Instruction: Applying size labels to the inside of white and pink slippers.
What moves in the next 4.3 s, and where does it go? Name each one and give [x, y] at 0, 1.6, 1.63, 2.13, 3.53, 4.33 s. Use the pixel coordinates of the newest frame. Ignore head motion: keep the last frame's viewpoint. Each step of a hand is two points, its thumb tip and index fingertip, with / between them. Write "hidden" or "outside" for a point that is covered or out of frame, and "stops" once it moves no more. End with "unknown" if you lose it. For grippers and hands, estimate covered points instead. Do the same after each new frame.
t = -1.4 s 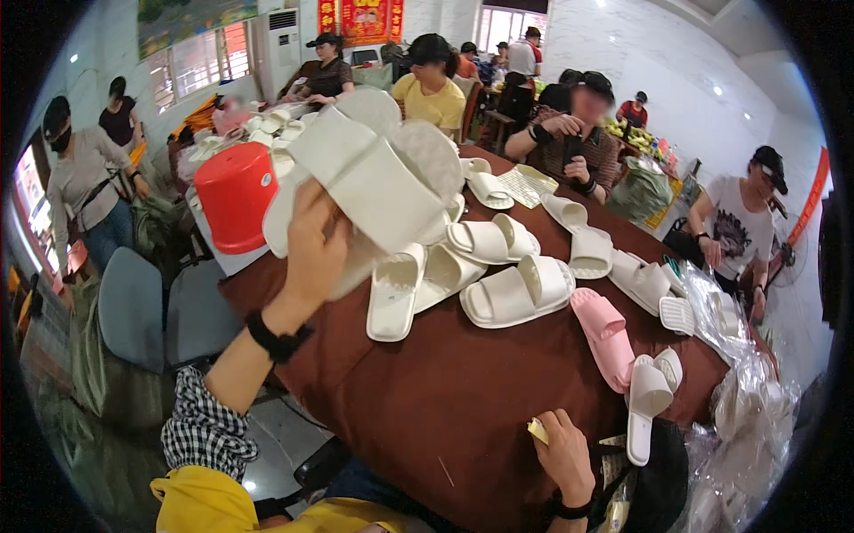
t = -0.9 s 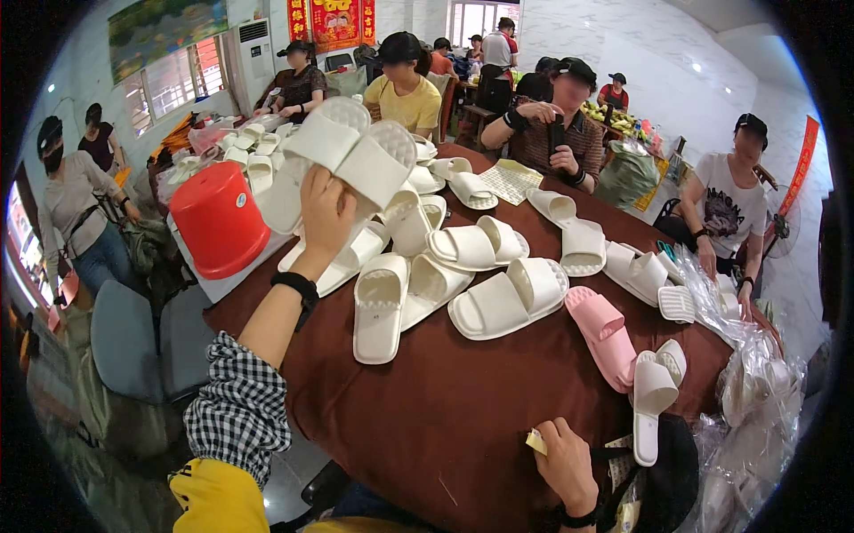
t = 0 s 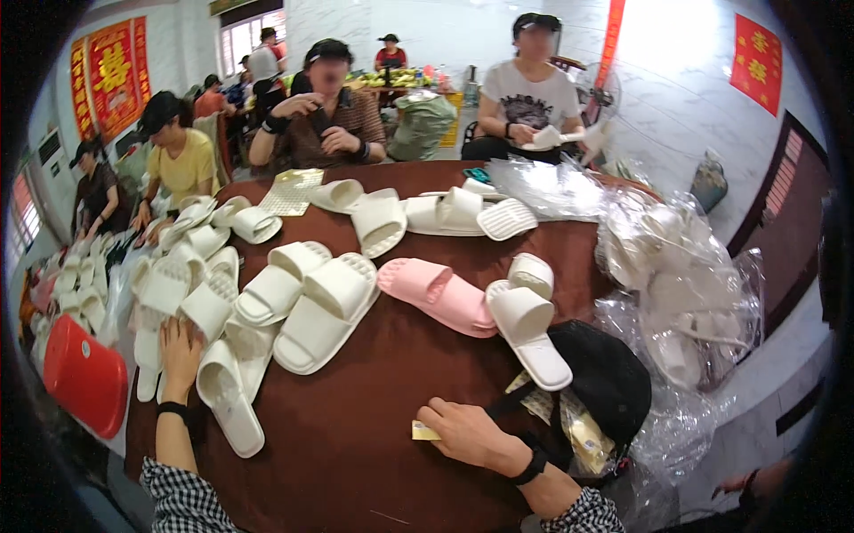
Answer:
yellow size label sheet: [424, 430] [411, 422] [411, 422] [414, 422] [441, 403] [550, 309]
white slipper: [526, 330] [526, 330] [526, 330] [526, 330] [526, 330] [536, 314]
left hand: [193, 338]/[180, 322] [391, 435]/[389, 403] [392, 435]/[390, 402] [399, 435]/[395, 405] [383, 442]/[388, 405] [394, 439]/[397, 404]
right hand: [432, 438]/[424, 419] [414, 425]/[413, 410] [414, 425]/[414, 410] [418, 431]/[416, 410] [452, 409]/[440, 394] [539, 289]/[527, 294]

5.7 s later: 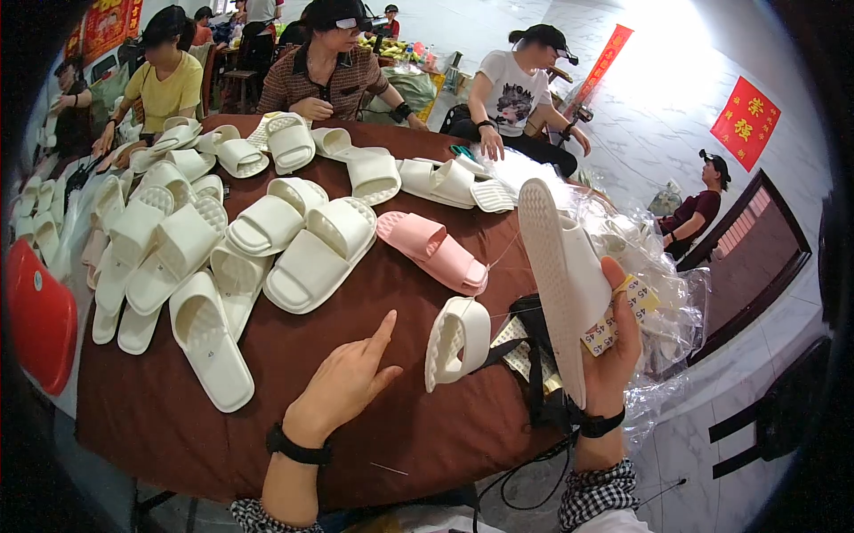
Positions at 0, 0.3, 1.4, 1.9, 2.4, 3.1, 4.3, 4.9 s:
yellow size label sheet: [619, 314] [594, 302] [434, 293] [410, 339] [421, 341] [440, 341] [450, 343] [411, 366]
white slipper: [563, 282] [541, 273] [420, 300] [408, 364] [410, 371] [421, 368] [420, 361] [420, 355]
white slipper: [456, 341] [434, 302] [366, 367] [349, 382] [346, 385] [356, 384] [364, 378] [363, 380]
left hand: [396, 375]/[391, 310] [383, 367]/[373, 301] [377, 369]/[359, 307] [339, 356]/[350, 318] [370, 375]/[369, 332] [367, 366]/[370, 329] [382, 359]/[376, 311] [403, 377]/[406, 337]
right hand: [630, 295]/[599, 261] [590, 284]/[573, 251] [433, 300]/[419, 275] [416, 350]/[415, 324] [408, 364]/[411, 320] [429, 359]/[433, 324] [428, 360]/[426, 324] [404, 382]/[399, 322]

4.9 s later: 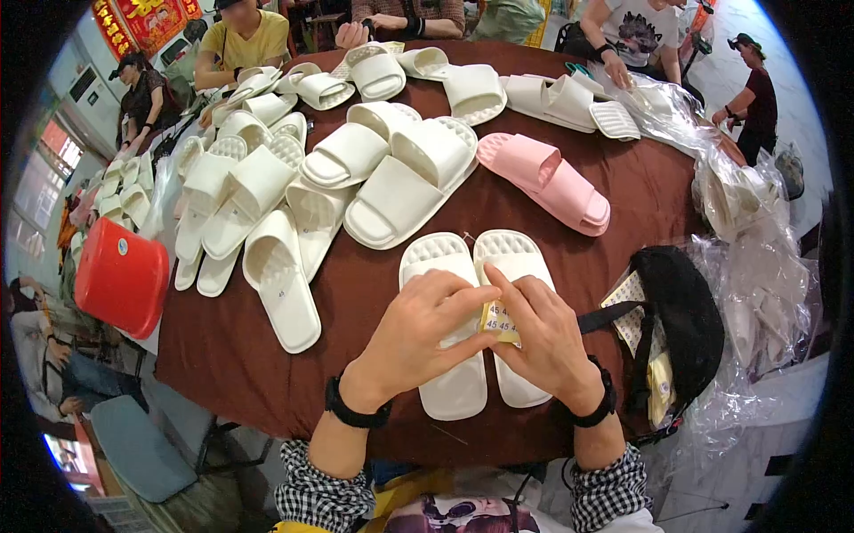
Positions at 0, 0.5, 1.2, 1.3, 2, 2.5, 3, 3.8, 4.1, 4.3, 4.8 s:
yellow size label sheet: [500, 321] [489, 298] [508, 302] [513, 305] [482, 253] [479, 252] [478, 256] [480, 258] [477, 260] [479, 260] [469, 263]
left hand: [487, 334]/[496, 288] [480, 320]/[484, 281] [489, 324]/[505, 296] [493, 324]/[509, 297] [446, 283]/[443, 246] [453, 282]/[448, 243] [456, 283]/[454, 243] [458, 285]/[450, 247] [450, 287]/[445, 250] [450, 290]/[443, 252] [440, 291]/[429, 255]
right hand: [492, 337]/[492, 266] [492, 332]/[495, 266] [523, 310]/[524, 306] [525, 313]/[527, 306] [491, 345]/[494, 338] [467, 355]/[467, 351] [467, 360]/[466, 354] [488, 369]/[462, 361] [486, 375]/[462, 367] [482, 377]/[459, 362] [482, 377]/[467, 363]

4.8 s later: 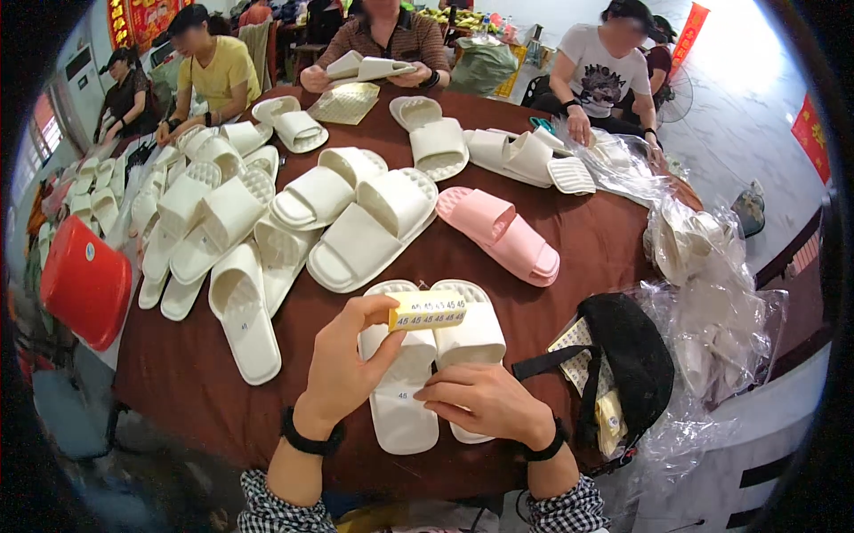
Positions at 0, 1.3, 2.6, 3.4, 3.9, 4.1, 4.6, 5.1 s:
yellow size label sheet: [427, 312] [440, 387] [491, 348] [539, 330] [498, 354] [497, 353] [490, 356] [477, 365]
white slipper: [468, 349] [468, 349] [469, 359] [496, 358] [462, 377] [462, 377] [456, 380] [444, 384]
white slipper: [399, 366] [399, 366] [402, 365] [395, 365] [397, 375] [395, 374] [385, 377] [372, 386]
left hand: [399, 336]/[391, 302] [431, 395]/[445, 373] [406, 353]/[425, 321] [394, 347]/[411, 318] [405, 366]/[428, 334] [414, 374]/[427, 335] [416, 393]/[422, 337] [414, 397]/[429, 334]
right hand: [437, 416]/[422, 402] [427, 393]/[425, 335] [474, 355]/[476, 313] [510, 350]/[522, 303] [475, 375]/[483, 324] [472, 377]/[479, 322] [466, 383]/[468, 328] [455, 389]/[454, 332]

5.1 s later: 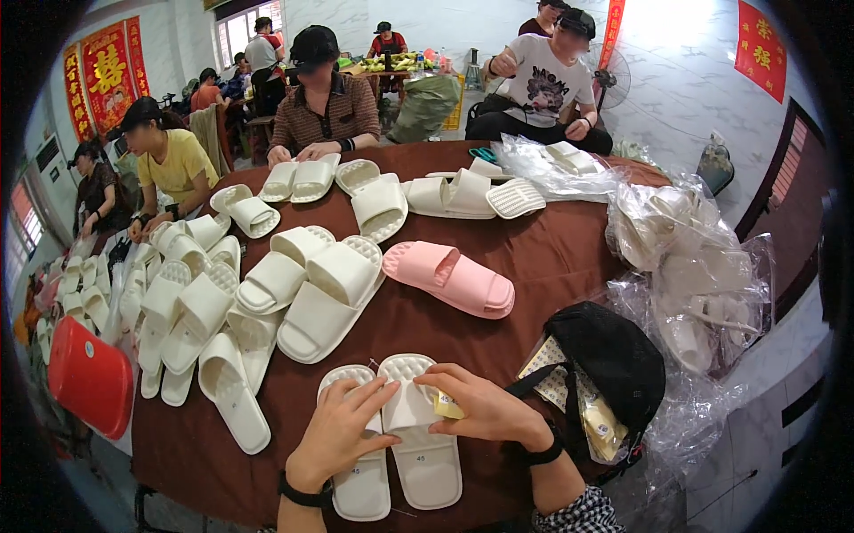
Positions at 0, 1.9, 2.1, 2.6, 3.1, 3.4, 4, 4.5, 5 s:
yellow size label sheet: [447, 405] [491, 349] [491, 353] [487, 360] [488, 357] [490, 354] [491, 365] [492, 369] [483, 355]
pink slipper: [448, 277] [441, 319] [446, 319] [448, 324] [444, 323] [445, 319] [444, 324] [449, 331] [440, 319]
left hand: [396, 445]/[395, 386] [402, 436]/[401, 382] [401, 437]/[400, 384] [353, 442]/[340, 403] [177, 532]/[138, 504] [166, 521]/[128, 493] [142, 485]/[100, 456] [141, 488]/[92, 445] [192, 529]/[140, 475]
right hand: [431, 432]/[418, 380] [469, 376]/[492, 310] [466, 376]/[495, 315] [466, 379]/[493, 324] [466, 374]/[491, 317] [470, 371]/[494, 315] [468, 382]/[496, 322] [471, 386]/[496, 328] [465, 368]/[487, 316]

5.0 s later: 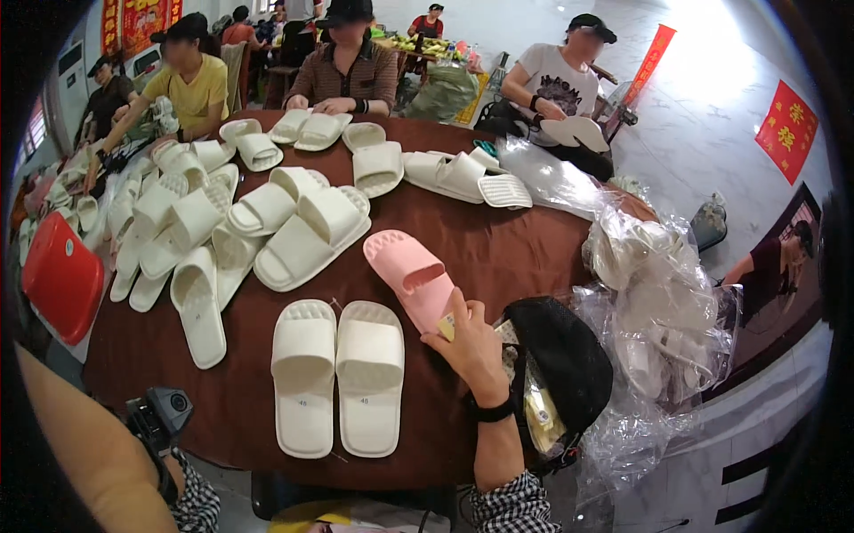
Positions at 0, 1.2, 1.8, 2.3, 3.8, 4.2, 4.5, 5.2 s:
yellow size label sheet: [447, 326] [495, 301] [397, 307] [384, 317] [417, 305] [412, 290] [429, 287] [505, 303]
pink slipper: [414, 281] [441, 274] [391, 273] [396, 270] [395, 269] [394, 270] [399, 267] [508, 213]
left hand: [133, 412]/[98, 340] [319, 402]/[342, 361] [311, 403]/[331, 357] [316, 405]/[338, 358] [318, 403]/[335, 359] [318, 404]/[340, 362] [328, 415]/[349, 373] [322, 407]/[348, 370]
right hand: [427, 336]/[459, 290] [476, 295]/[496, 278] [384, 315]/[399, 273] [368, 333]/[392, 283] [403, 308]/[424, 290] [394, 293]/[424, 285] [405, 297]/[419, 294] [519, 272]/[503, 256]

